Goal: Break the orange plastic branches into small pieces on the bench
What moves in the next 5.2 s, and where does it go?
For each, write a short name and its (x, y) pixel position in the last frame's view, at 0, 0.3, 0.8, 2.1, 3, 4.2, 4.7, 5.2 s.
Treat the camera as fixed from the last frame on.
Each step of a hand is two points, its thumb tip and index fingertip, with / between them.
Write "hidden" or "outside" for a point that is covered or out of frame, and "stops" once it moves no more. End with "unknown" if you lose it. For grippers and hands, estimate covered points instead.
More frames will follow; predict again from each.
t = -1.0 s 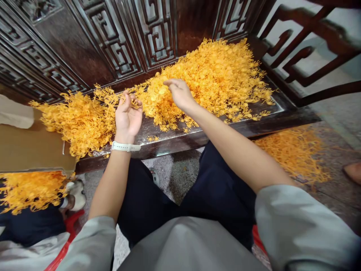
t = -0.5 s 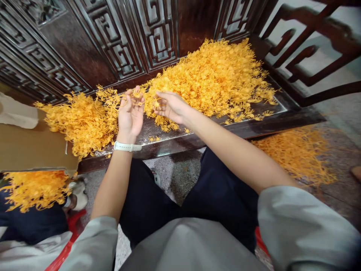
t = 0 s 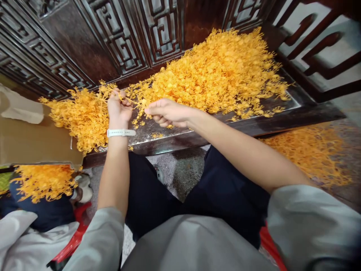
orange plastic branch: (132, 104) (133, 112) (117, 100) (129, 107) (129, 116) (144, 118) (120, 104) (137, 104)
left hand: (122, 89)/(117, 92) (123, 92)/(118, 92) (110, 92)/(110, 95) (102, 83)/(114, 93) (124, 94)/(119, 96) unknown
right hand: (144, 111)/(155, 112) (137, 133)/(148, 130) (141, 167)/(148, 166) (145, 114)/(146, 113) (139, 145)/(147, 144) (148, 104)/(148, 107) (173, 111)/(169, 99) (167, 114)/(165, 112)

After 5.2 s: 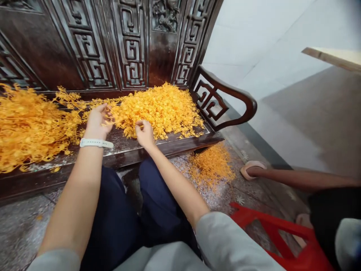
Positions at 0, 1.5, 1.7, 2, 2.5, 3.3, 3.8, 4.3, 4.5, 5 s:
orange plastic branch: hidden hidden hidden hidden (84, 96) (146, 56) (112, 89) (121, 107) (124, 105) (122, 124)
left hand: (108, 106)/(108, 107) (90, 128)/(85, 120) (82, 125)/(73, 117) (83, 127)/(85, 124) (87, 130)/(79, 123) (83, 123)/(74, 119) (107, 85)/(114, 93) (120, 95)/(128, 104) (119, 95)/(124, 103) (108, 103)/(105, 104)

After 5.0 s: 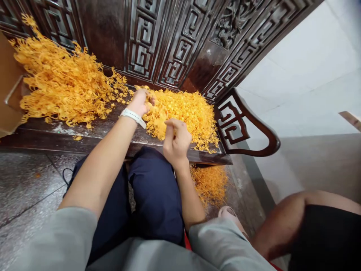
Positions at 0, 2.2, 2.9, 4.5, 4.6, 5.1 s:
orange plastic branch: (159, 117) hidden (175, 136) (164, 144) (165, 145) (168, 147)
left hand: (146, 90)/(144, 90) (164, 102)/(159, 102) (162, 123)/(157, 122) unknown
right hand: (165, 131)/(158, 125) (182, 120)/(171, 119) (175, 137)/(174, 140) (180, 131)/(174, 137) (184, 130)/(178, 136) (188, 131)/(183, 138)

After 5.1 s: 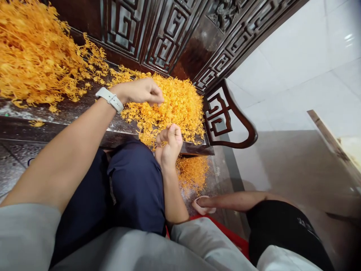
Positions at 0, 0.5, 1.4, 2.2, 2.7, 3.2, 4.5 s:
orange plastic branch: (151, 139) (153, 134) (169, 124) (162, 142) (186, 126) (171, 138) hidden
right hand: (174, 121)/(168, 129) (177, 119)/(172, 122) (183, 108)/(181, 111) (182, 117)/(182, 125) (209, 111)/(206, 114) (177, 116)/(177, 117) unknown

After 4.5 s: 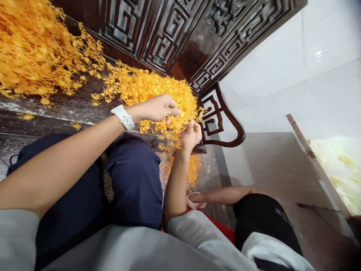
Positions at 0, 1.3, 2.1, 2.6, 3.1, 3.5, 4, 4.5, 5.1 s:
orange plastic branch: hidden (198, 93) (181, 95) (182, 88) (199, 81) (201, 77) (194, 69) (187, 81) (208, 82)
left hand: (180, 114)/(173, 119) (168, 63)/(171, 80) (179, 104)/(180, 108) (173, 111)/(174, 110) unknown

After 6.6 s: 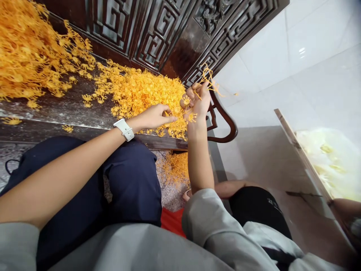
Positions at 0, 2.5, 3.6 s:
orange plastic branch: (201, 87) (214, 79) (203, 88)
left hand: (178, 117)/(169, 120) (182, 107)/(172, 116) (169, 105)/(166, 114)
right hand: (220, 74)/(194, 88) (220, 72)/(204, 87) (217, 68)/(208, 81)

